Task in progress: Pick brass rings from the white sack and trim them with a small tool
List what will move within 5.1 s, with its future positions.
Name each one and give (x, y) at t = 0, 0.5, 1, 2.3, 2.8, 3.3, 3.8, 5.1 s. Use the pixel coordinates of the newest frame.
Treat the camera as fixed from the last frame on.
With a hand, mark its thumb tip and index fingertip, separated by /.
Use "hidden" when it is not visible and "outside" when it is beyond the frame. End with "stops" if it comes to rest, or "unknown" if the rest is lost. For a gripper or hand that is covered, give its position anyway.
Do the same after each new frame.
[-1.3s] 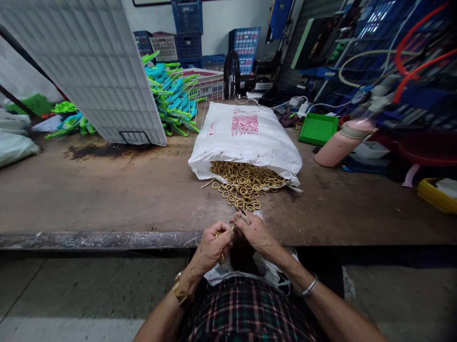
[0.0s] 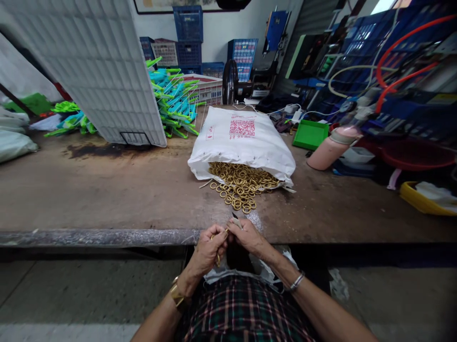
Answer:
small cutting tool with white handle: (237, 221) (243, 225) (235, 235) (265, 220) stops
right hand: (227, 223)/(230, 236) (233, 225)/(234, 235) (240, 239)/(231, 236) (271, 221)/(265, 220) (271, 221)/(265, 217) (269, 219)/(265, 216) (270, 220)/(266, 216) (262, 218)/(257, 216)

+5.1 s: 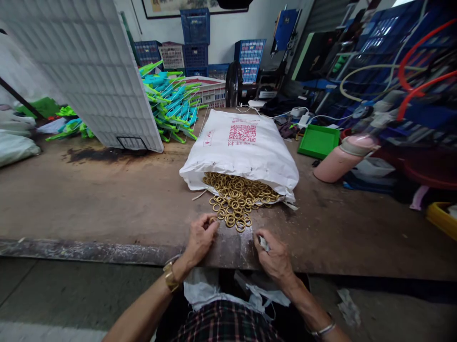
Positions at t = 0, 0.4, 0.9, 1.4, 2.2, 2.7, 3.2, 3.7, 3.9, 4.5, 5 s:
small cutting tool with white handle: (263, 242) (240, 246) (248, 243) (254, 242) (251, 244) (238, 253) (252, 227) (246, 221) (249, 225) (246, 240) (241, 244)
bunch of brass rings: (213, 222) (224, 242) (231, 244) (236, 245) (236, 250) (234, 255) (227, 254) (219, 259) (224, 251) (229, 245) (229, 247)
left hand: (221, 226)/(220, 220) (229, 248)/(225, 232) (235, 247)/(230, 252) (239, 251)/(236, 255) (235, 253)/(232, 259) (236, 255)/(231, 262) (231, 250)/(232, 258) (225, 247)/(221, 250) (230, 241)/(226, 242) (238, 244)/(236, 251) (232, 244)/(229, 251)
right hand: (256, 239)/(252, 236) (230, 243)/(226, 240) (235, 243)/(235, 249) (242, 240)/(239, 244) (241, 241)/(240, 248) (240, 259)/(233, 262) (250, 228)/(248, 224) (245, 223)/(245, 221) (248, 226)/(245, 223) (236, 237)/(238, 245) (236, 243)/(236, 249)

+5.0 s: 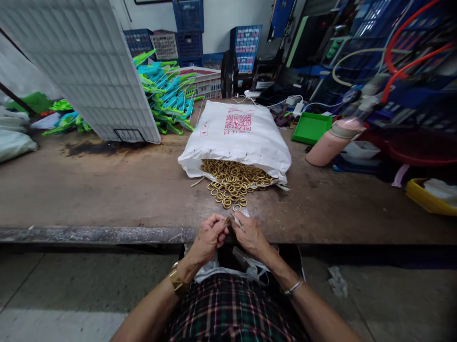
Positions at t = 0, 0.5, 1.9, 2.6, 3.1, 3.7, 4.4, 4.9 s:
small cutting tool with white handle: (236, 221) (230, 225) (238, 218) (235, 217) (229, 224) (229, 219) (229, 209) (243, 205)
bunch of brass rings: (226, 222) (224, 225) (221, 223) (220, 224) (219, 224) (219, 226) (205, 237) (209, 228)
left hand: (228, 219)/(225, 226) (227, 222)/(223, 229) (226, 218)/(225, 225) (223, 220)/(223, 227) (219, 218)/(220, 224) (221, 225)/(219, 234) (211, 220)/(214, 221) (217, 210)/(215, 213)
right hand: (232, 221)/(232, 226) (236, 229)/(229, 224) (230, 216)/(229, 220) (225, 217)/(226, 223) (229, 226)/(224, 230) (233, 224)/(229, 221) (232, 211)/(228, 209) (233, 202)/(232, 209)

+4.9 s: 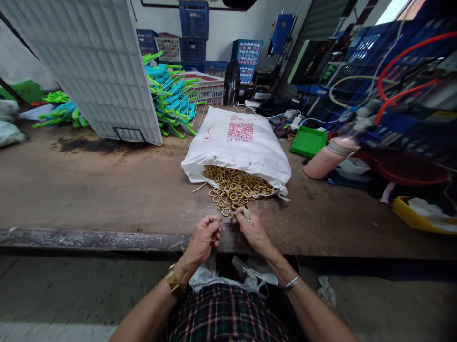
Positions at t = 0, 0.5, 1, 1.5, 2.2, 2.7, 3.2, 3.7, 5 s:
small cutting tool with white handle: (246, 215) (243, 215) (237, 213) (238, 214) (230, 221) (232, 216) (231, 215) (233, 214) (229, 210)
bunch of brass rings: (214, 237) (220, 226) (218, 226) (221, 224) (223, 222) (218, 221) (219, 222) (218, 224) (212, 233)
left hand: (222, 219)/(219, 222) (226, 217)/(227, 223) (227, 218)/(228, 223) (224, 219)/(222, 224) (226, 220)/(223, 229) (221, 215)/(221, 221) (222, 221)/(220, 225) (222, 226)/(220, 232) (221, 218)/(220, 223)
right hand: (237, 211)/(235, 218) (232, 213)/(230, 220) (227, 213)/(230, 221) (229, 212)/(230, 220) (234, 226)/(227, 225) (223, 215)/(225, 226) (222, 215)/(225, 223) (223, 217)/(225, 219) (222, 216)/(221, 219)

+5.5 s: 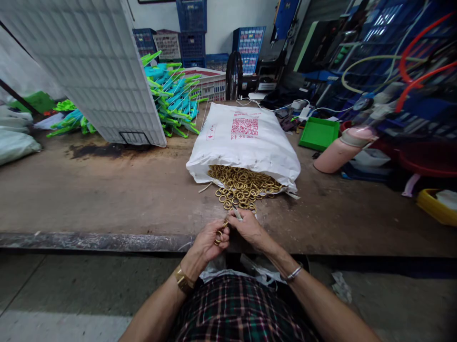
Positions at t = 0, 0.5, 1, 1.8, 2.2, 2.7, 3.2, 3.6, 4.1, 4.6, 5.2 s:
small cutting tool with white handle: (238, 215) (233, 224) (230, 226) (221, 201) (219, 202) (234, 197) (245, 201) (241, 203) (243, 205) (245, 212) (248, 210)
bunch of brass rings: (220, 235) (220, 233) (219, 234) (208, 240) (205, 242) (209, 233) (227, 218) (230, 215) (226, 226) (224, 232) (226, 235)
left hand: (228, 221)/(225, 225) (229, 219)/(224, 221) (226, 219)/(221, 224) (212, 228)/(215, 225) (210, 223)/(207, 229) (215, 219)/(211, 218) (234, 205)/(232, 204) (234, 208)/(236, 211) (234, 212)/(232, 217) (234, 216)/(231, 221) (236, 218)/(233, 223)
right hand: (227, 217)/(228, 222) (238, 230)/(231, 227) (236, 229)/(231, 223) (224, 204)/(224, 199) (228, 201)/(224, 200) (230, 199)/(231, 204) (234, 201)/(236, 207) (233, 202)/(238, 209) (233, 206)/(238, 215) (233, 210)/(236, 219) (238, 209)/(240, 220)

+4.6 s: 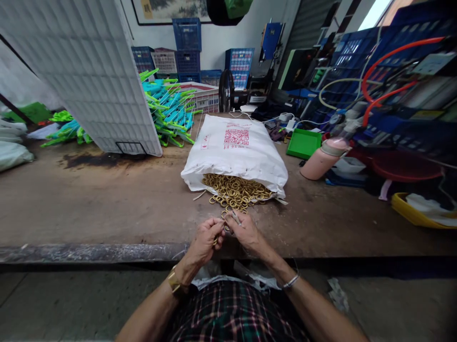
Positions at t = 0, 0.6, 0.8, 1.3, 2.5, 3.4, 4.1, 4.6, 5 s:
bunch of brass rings: (217, 238) (219, 241) (218, 241) (218, 247) (214, 244) (219, 242) (219, 259) (215, 280) hidden
left hand: (226, 222)/(223, 228) (227, 224)/(226, 229) (227, 224)/(224, 228) (226, 230)/(223, 235) (222, 227)/(222, 227) (225, 230)/(222, 235) (231, 252)/(228, 260) (223, 268)/(222, 268) (228, 268)/(225, 263)
right hand: (225, 217)/(229, 225) (231, 215)/(233, 226) (232, 227)/(230, 233) (240, 228)/(235, 225) (229, 224)/(229, 225) (231, 223)/(232, 231) (241, 228)/(238, 227) (229, 225)/(230, 220) (234, 225)/(233, 220)

